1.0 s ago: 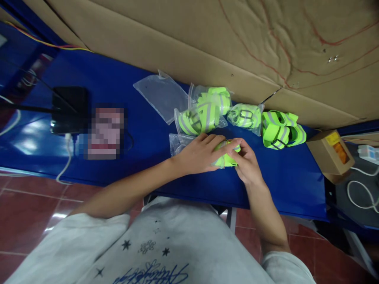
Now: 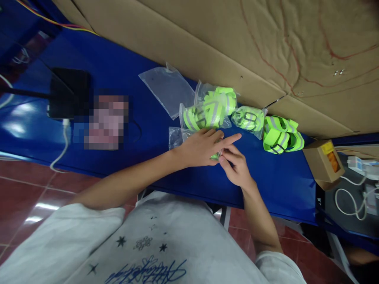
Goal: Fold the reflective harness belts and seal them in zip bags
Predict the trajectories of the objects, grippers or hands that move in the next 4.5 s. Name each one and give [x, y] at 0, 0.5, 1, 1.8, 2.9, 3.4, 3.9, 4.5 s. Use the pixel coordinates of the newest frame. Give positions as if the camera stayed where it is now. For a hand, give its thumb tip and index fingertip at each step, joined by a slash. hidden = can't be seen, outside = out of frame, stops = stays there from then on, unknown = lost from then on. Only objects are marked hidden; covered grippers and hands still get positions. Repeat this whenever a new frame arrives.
folded neon reflective harness belt: [215, 155] [185, 157] [200, 171] [206, 160] [211, 156] [209, 157] [210, 160] [211, 163]
clear zip bag: [179, 140] [179, 156] [206, 167] [209, 153] [213, 149] [212, 149] [213, 151] [214, 155]
left hand: [221, 156]/[239, 135] [224, 168]/[249, 151] [221, 171]/[224, 153] [222, 139]/[223, 142] [216, 126]/[210, 128] [220, 138]/[212, 125] [220, 143]/[216, 126] [223, 146]/[219, 129]
right hand: [219, 160]/[213, 156] [209, 193]/[202, 166] [231, 158]/[221, 157] [233, 149]/[237, 150] [239, 144]/[237, 139] [237, 145]/[240, 148] [236, 145]/[238, 150] [233, 147]/[234, 150]

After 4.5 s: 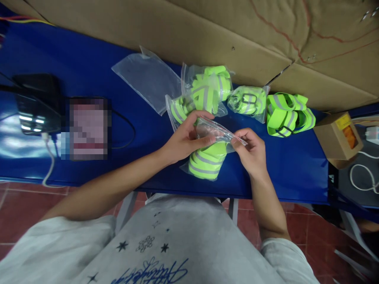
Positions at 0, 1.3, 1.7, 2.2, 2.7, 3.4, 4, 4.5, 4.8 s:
folded neon reflective harness belt: [208, 159] [208, 168] [209, 172] [208, 175] [207, 177] [207, 181] [205, 182] [210, 176] [215, 167]
clear zip bag: [210, 150] [208, 160] [209, 164] [209, 167] [210, 170] [210, 174] [208, 176] [214, 172] [222, 166]
left hand: [219, 140]/[213, 120] [222, 147]/[223, 142] [223, 152]/[226, 139] [223, 159]/[226, 141] [223, 159]/[229, 144] [224, 165]/[230, 155] [225, 166]/[229, 137] [224, 155]/[227, 135] [189, 106]/[194, 94]
right hand: [232, 138]/[233, 142] [225, 143]/[227, 144] [224, 146]/[227, 148] [223, 149]/[226, 152] [222, 151]/[225, 153] [220, 154]/[224, 154] [218, 150]/[220, 151] [228, 141]/[228, 144] [242, 133]/[237, 131]

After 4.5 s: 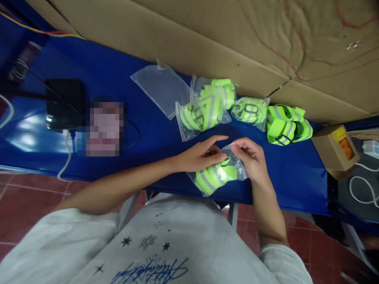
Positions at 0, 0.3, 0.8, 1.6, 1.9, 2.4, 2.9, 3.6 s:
folded neon reflective harness belt: [214, 175] [225, 174] hidden [275, 94] [286, 86] stops
clear zip bag: [219, 171] [227, 166] [262, 158] [262, 99] stops
neon reflective harness belt with black buckle: [288, 125] [288, 125] [288, 125] [288, 125] [285, 124] [307, 119] [226, 140] [214, 137]
left hand: [227, 158]/[230, 139] [199, 111]/[203, 102] [175, 111]/[175, 102] [177, 109]/[177, 100] [178, 109]/[178, 99] [192, 109]/[196, 98] [218, 146]/[220, 140] [209, 127]/[216, 141]
right hand: [231, 145]/[231, 148] [244, 138]/[240, 136] [284, 116]/[278, 115] [280, 100]/[279, 94] [270, 126]/[290, 116] [326, 133]/[336, 124] [221, 183]/[219, 161] [227, 154]/[227, 148]

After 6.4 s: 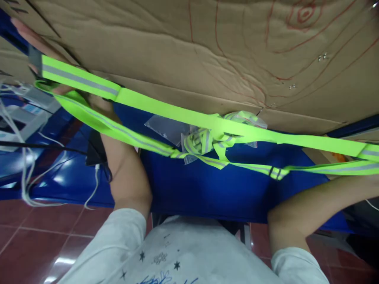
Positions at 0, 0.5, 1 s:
neon reflective harness belt with black buckle: [219, 138] [221, 142] [205, 137]
left hand: [8, 64]/[13, 5] [79, 55]/[86, 34] [81, 40]/[98, 26]

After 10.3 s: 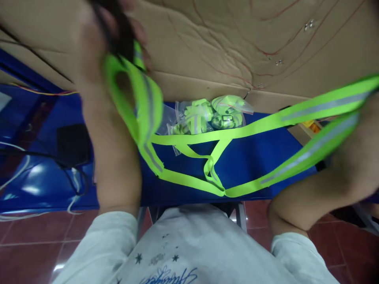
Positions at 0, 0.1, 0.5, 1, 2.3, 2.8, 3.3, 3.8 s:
neon reflective harness belt with black buckle: hidden [215, 151] [218, 142] [216, 144] [233, 138] [230, 145] [222, 139] [223, 140]

